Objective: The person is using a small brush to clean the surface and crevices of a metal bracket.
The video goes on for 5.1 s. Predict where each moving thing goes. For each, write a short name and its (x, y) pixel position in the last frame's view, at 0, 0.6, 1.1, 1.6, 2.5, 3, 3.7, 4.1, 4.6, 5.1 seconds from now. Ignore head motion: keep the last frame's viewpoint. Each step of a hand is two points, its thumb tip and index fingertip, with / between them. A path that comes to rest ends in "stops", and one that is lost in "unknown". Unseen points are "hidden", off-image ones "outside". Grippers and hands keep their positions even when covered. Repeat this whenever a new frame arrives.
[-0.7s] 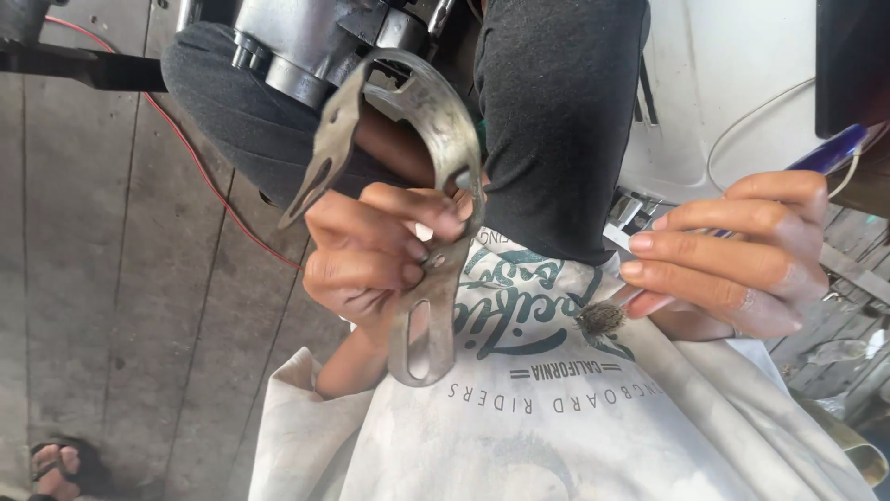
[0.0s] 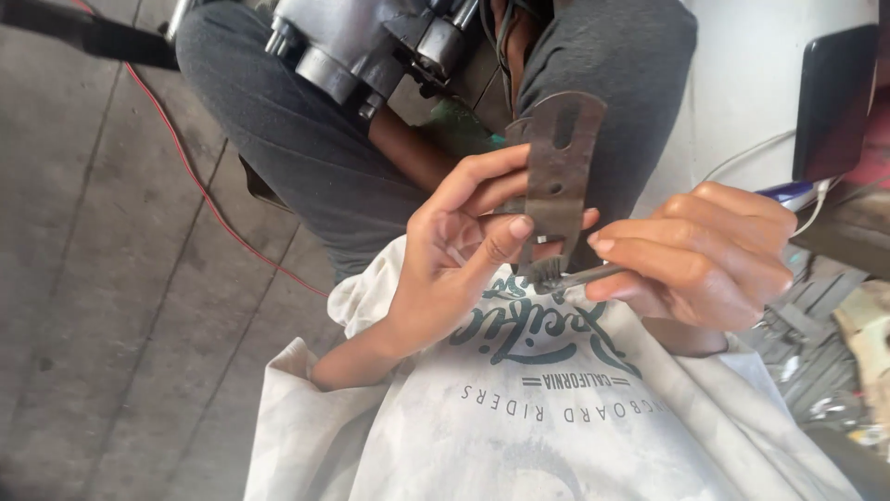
curved slotted metal bracket: (556, 181) (579, 219) (592, 230) (590, 232) (560, 230) (554, 241) (590, 225) (586, 315) (620, 314) (657, 286)
blue-handled toothbrush: (674, 239) (650, 239) (666, 241) (672, 238) (656, 235) (654, 242) (681, 237) (704, 252) (696, 245) (706, 255)
left hand: (527, 228)/(534, 150) (545, 283)/(570, 219) (549, 283)/(572, 225) (587, 307)/(581, 231) (583, 318)/(565, 235) (601, 336)/(578, 271) (616, 333)/(629, 335) (646, 355)/(644, 396) (635, 337)/(658, 399) (631, 333)/(668, 401)
right hand: (579, 288)/(610, 249) (606, 294)/(716, 227) (634, 283)/(710, 263) (639, 298)/(721, 246) (644, 282)/(723, 218) (641, 271)/(744, 233) (616, 305)/(670, 293) (638, 318)/(621, 359) (627, 316)/(647, 370) (633, 336)/(672, 370)

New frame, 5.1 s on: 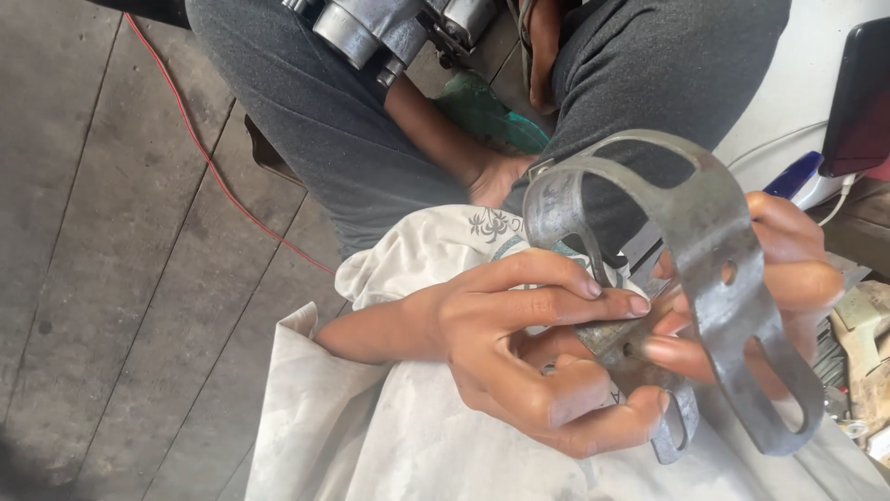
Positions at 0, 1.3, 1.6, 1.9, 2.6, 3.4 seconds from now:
curved slotted metal bracket: (667, 271) (614, 306) (608, 291) (673, 282) (671, 236) (543, 223)
blue-handled toothbrush: (723, 244) (758, 246) (754, 242) (749, 255) (829, 241) (709, 263)
left hand: (634, 322)/(669, 399) (632, 344)/(679, 419) (605, 316)/(669, 407) (630, 313)/(652, 393) (626, 318)/(557, 357) (518, 264)/(533, 277)
right hand: (634, 326)/(674, 365) (680, 310)/(720, 338) (664, 322)/(780, 338) (689, 324)/(723, 338) (687, 284)/(839, 352) (617, 295)/(780, 296)

